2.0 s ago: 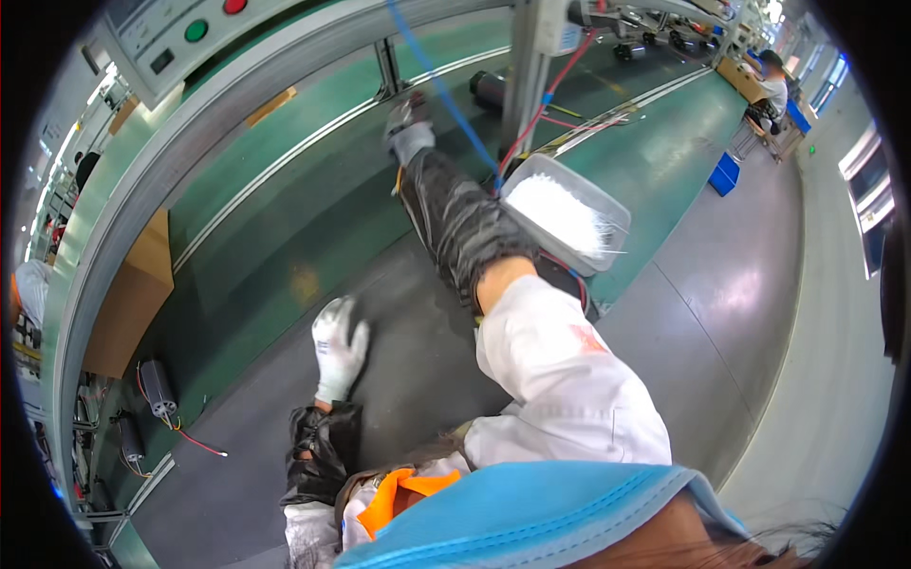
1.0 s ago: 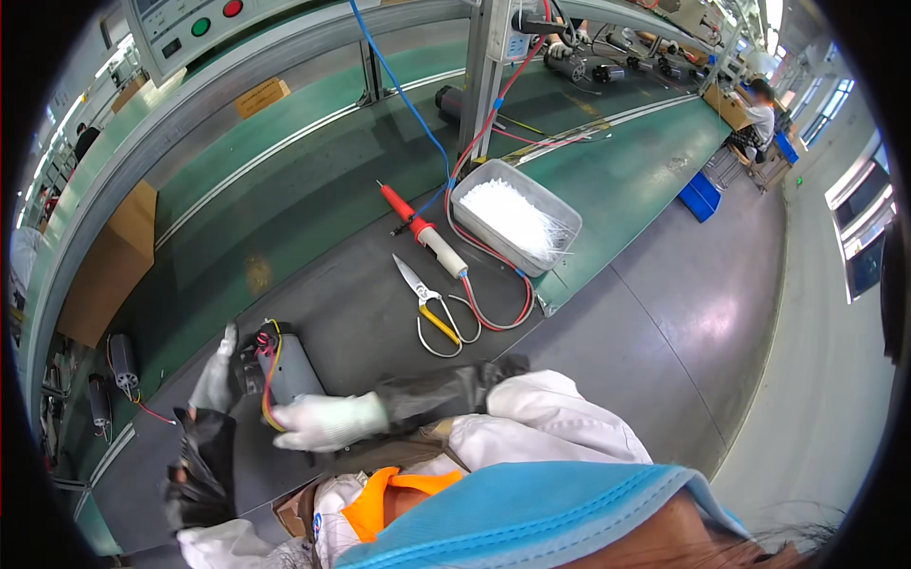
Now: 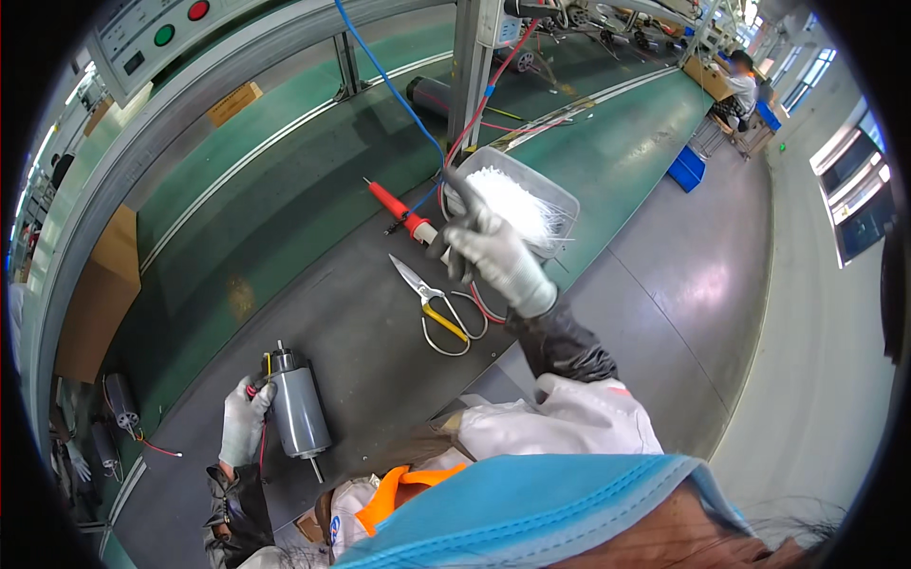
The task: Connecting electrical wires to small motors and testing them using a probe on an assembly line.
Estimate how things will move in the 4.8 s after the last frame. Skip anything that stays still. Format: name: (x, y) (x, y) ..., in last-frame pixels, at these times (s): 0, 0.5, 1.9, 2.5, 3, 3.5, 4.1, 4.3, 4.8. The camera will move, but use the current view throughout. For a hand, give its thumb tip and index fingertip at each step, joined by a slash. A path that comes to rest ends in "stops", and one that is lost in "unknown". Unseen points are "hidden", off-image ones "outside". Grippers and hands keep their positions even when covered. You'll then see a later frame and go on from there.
grey cylindrical motor with wires: (298, 407) (305, 410) (305, 413) (309, 412) (307, 412) (302, 413) (300, 415) (306, 422) (308, 422)
white zip tie: hidden hidden hidden hidden (545, 80) (515, 159) hidden hidden hidden
left hand: (271, 388)/(271, 382) (278, 395)/(279, 384) (267, 387)/(263, 397) (274, 387)/(269, 399) (272, 386)/(269, 398) (264, 392)/(269, 417) (257, 379)/(264, 407) (254, 379)/(262, 412) (266, 390)/(276, 420)
right hand: (450, 234)/(451, 175) (410, 285)/(402, 240) (488, 180)/(492, 178) (485, 183)/(493, 175) (551, 37)/(547, 38) (540, 119)/(528, 119) (311, 364)/(306, 372) (304, 398)/(295, 390) (317, 402)/(303, 398)

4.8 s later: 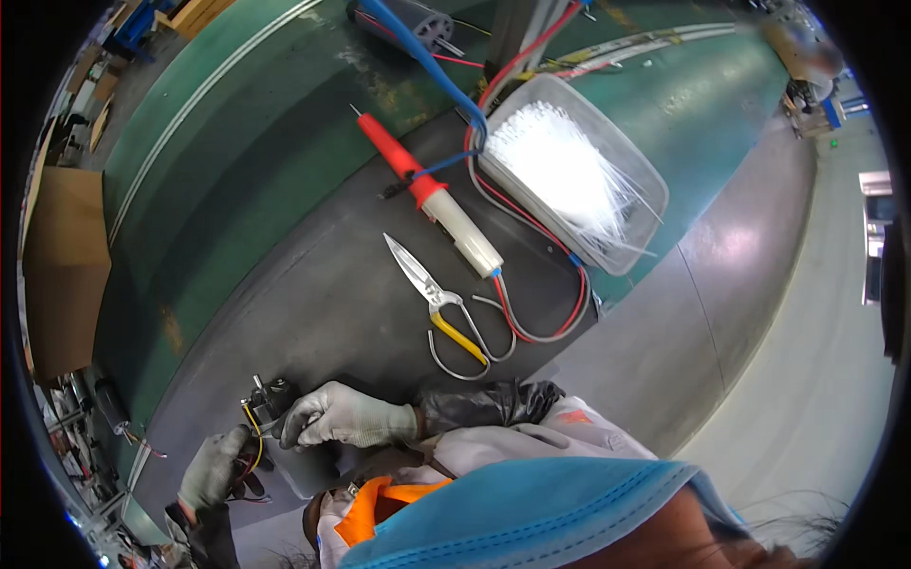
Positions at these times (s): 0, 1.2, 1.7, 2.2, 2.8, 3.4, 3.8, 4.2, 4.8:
grey cylindrical motor with wires: (298, 452) (311, 442) (313, 441) (307, 441) (309, 445) stops
white zip tie: hidden (247, 384) (255, 401) (280, 421) (260, 382) (262, 379) (263, 381) (266, 385) (287, 360)
left hand: (246, 428)/(264, 448) (245, 405)/(246, 394) (241, 404)/(244, 389) (240, 428)/(259, 412) (259, 396)/(251, 380) (260, 395)/(252, 377) (262, 393)/(258, 376) (263, 398)/(264, 377) (267, 401)/(263, 386)
right hand: (304, 441)/(288, 438) (266, 411)/(242, 382) (262, 398)/(250, 383) (318, 423)/(304, 414) (262, 394)/(246, 364) (261, 389)/(249, 350) (258, 386)/(244, 346) (264, 390)/(253, 365) (292, 317)/(286, 315)

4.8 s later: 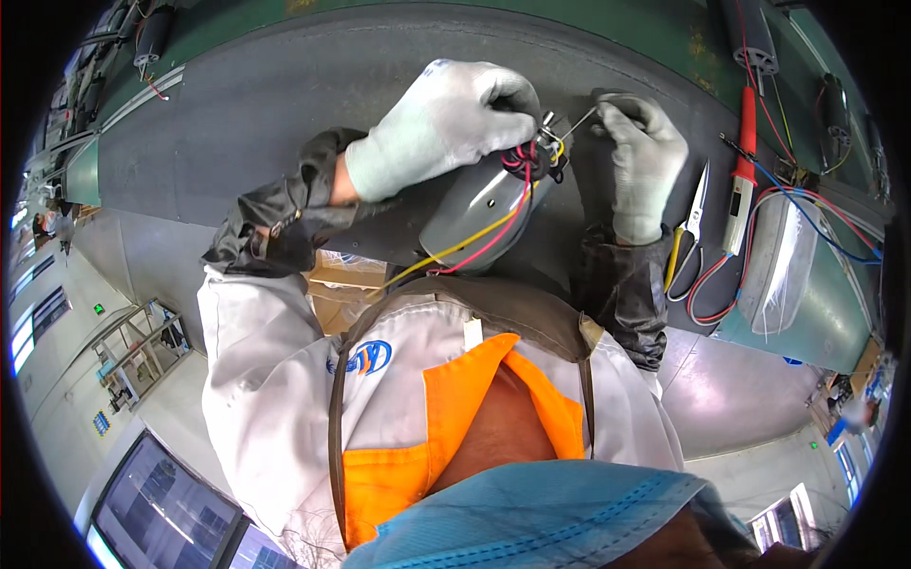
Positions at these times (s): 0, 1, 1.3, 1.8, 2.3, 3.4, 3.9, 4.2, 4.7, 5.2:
grey cylindrical motor with wires: (481, 213) (487, 205) (486, 207) (484, 210) (483, 238) (488, 208) (488, 208) (488, 208) (534, 17) outside
yellow-handled scissors: (689, 232) (689, 232) (689, 232) (689, 232) (689, 232) (624, 238) (591, 220) (694, 198) (717, 249) (717, 249)
white zip tie: (575, 125) (562, 108) (576, 94) (558, 103) (538, 135) (633, 134) (609, 111) hidden hidden hidden
left hand: (524, 130)/(526, 114) (506, 147)/(505, 113) unknown
right hand: (606, 105)/(602, 97) (563, 111)/(547, 82) (523, 126)/(510, 98) (586, 66)/(549, 51) (518, 29)/(508, 0) (597, 278)/(628, 216) (573, 243)/(609, 192) (642, 215)/(656, 215) (534, 93)/(557, 65) (774, 214)/(803, 217)

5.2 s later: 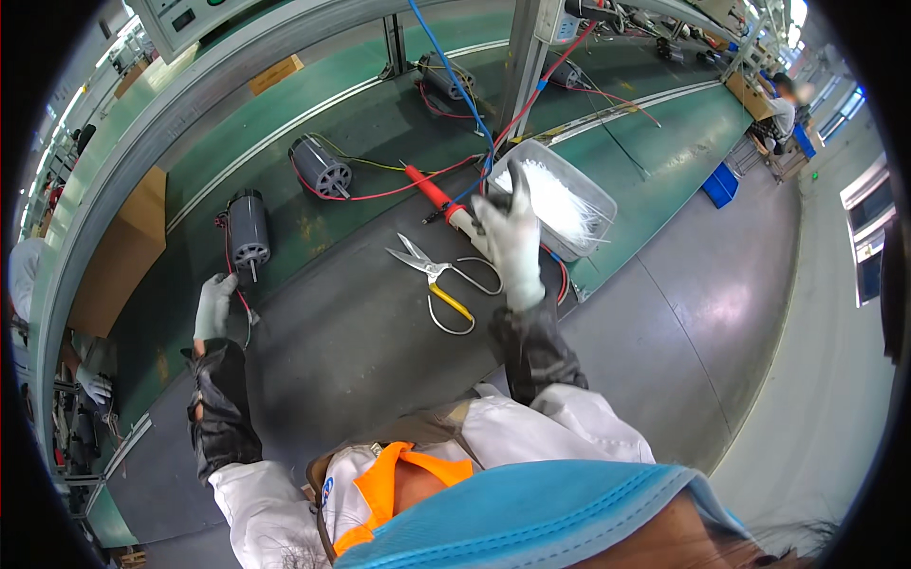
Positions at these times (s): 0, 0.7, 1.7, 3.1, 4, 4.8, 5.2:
grey cylindrical motor with wires: (248, 230) (258, 228) (235, 248) (224, 247) (224, 246) (199, 272) (209, 277)
blue test cable with clip: (460, 88) (294, 234) (526, 187) (207, 196) (190, 207) (454, 207) (468, 201)
left hand: (231, 274)/(234, 280) (255, 275)/(273, 263) (302, 248)/(319, 238) (263, 278)/(279, 267) (258, 275)/(276, 264) (264, 272)/(280, 260) (268, 272)/(284, 263)
right hand: (469, 201)/(491, 166) (342, 386)/(347, 391) (342, 256)/(337, 228) (296, 289)/(295, 254) (291, 291)/(290, 255) (305, 277)/(297, 251) (305, 280)/(297, 254)

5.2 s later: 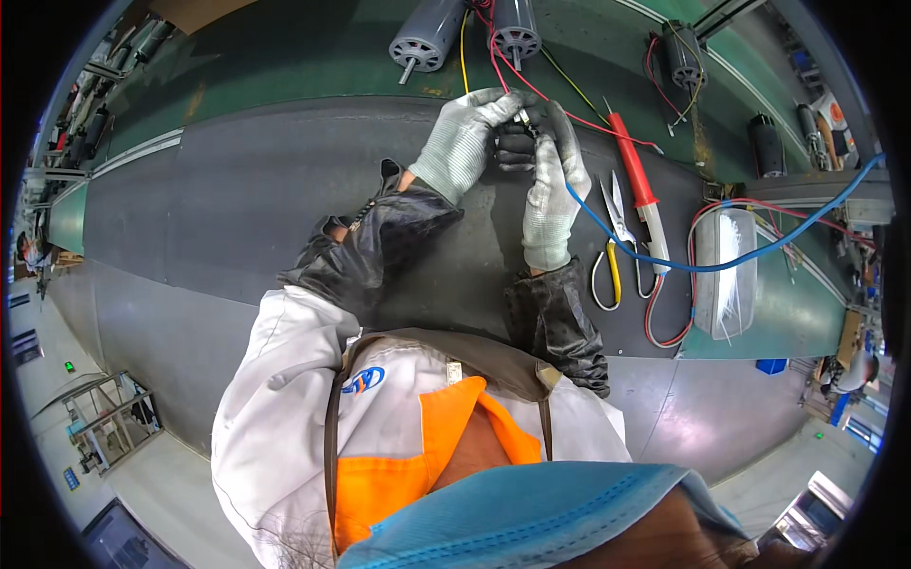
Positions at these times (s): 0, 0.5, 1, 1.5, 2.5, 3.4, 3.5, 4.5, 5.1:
grey cylindrical motor with wires: (428, 34) (439, 31) (416, 37) (366, 41) (413, 25) (326, 44) stops
grey cylindrical motor with wires: (514, 27) (514, 27) (514, 27) (514, 27) (514, 27) (514, 27) (514, 27) (457, 255) (440, 247)
red and white test probe: (643, 196) (643, 196) (655, 209) (490, 128) (692, 234) stops
blue test cable with clip: (740, 260) (718, 254) (641, 159) (613, 127) (539, 98) hidden hidden (745, 336) (745, 336)
left hand: (508, 93)/(525, 98) (495, 96)/(516, 102) (405, 2)/(429, 7) (360, 14)/(393, 1) (400, 64)/(416, 65) (302, 61)/(280, 48) (296, 140)/(280, 109) (445, 213)/(465, 169) (448, 195)/(417, 221)
right hand: (544, 139)/(550, 106) (523, 138)/(547, 95) (663, 251)/(678, 221) (512, 148)/(513, 131) (447, 187)/(431, 162) (594, 193)/(595, 181) (520, 150)/(540, 124) (511, 258)/(513, 203) (304, 379)/(302, 366)

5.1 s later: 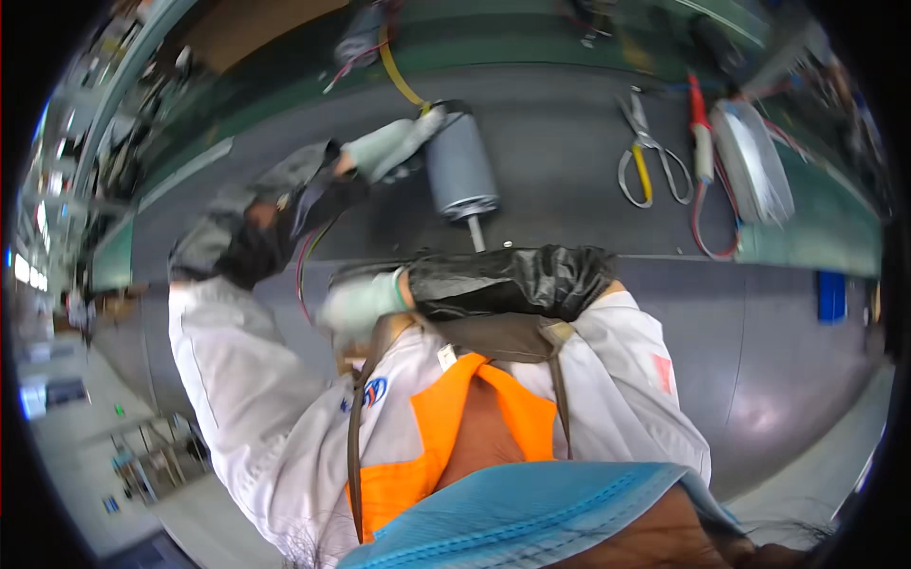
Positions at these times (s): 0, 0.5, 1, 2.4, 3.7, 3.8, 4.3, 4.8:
grey cylindrical motor with wires: (458, 161) (457, 175) (440, 209) (451, 223) (456, 231) (458, 227) (467, 236) (483, 241)
white zip tie: hidden hidden hidden (430, 125) hidden hidden (505, 129) (517, 117)
left hand: (452, 111)/(437, 156) (444, 112)/(441, 132) (434, 138)/(434, 146) (410, 127)/(425, 142) (475, 131)/(480, 118) (480, 133)/(483, 114) (476, 138)/(469, 117) (496, 146)/(494, 134)
right hand: (346, 323)/(345, 313) (743, 135)/(737, 134) (715, 107)/(720, 107) (463, 182)/(449, 164) (494, 126)/(495, 122) (505, 126)/(507, 124) (522, 119)/(527, 124) (535, 92)/(542, 100)

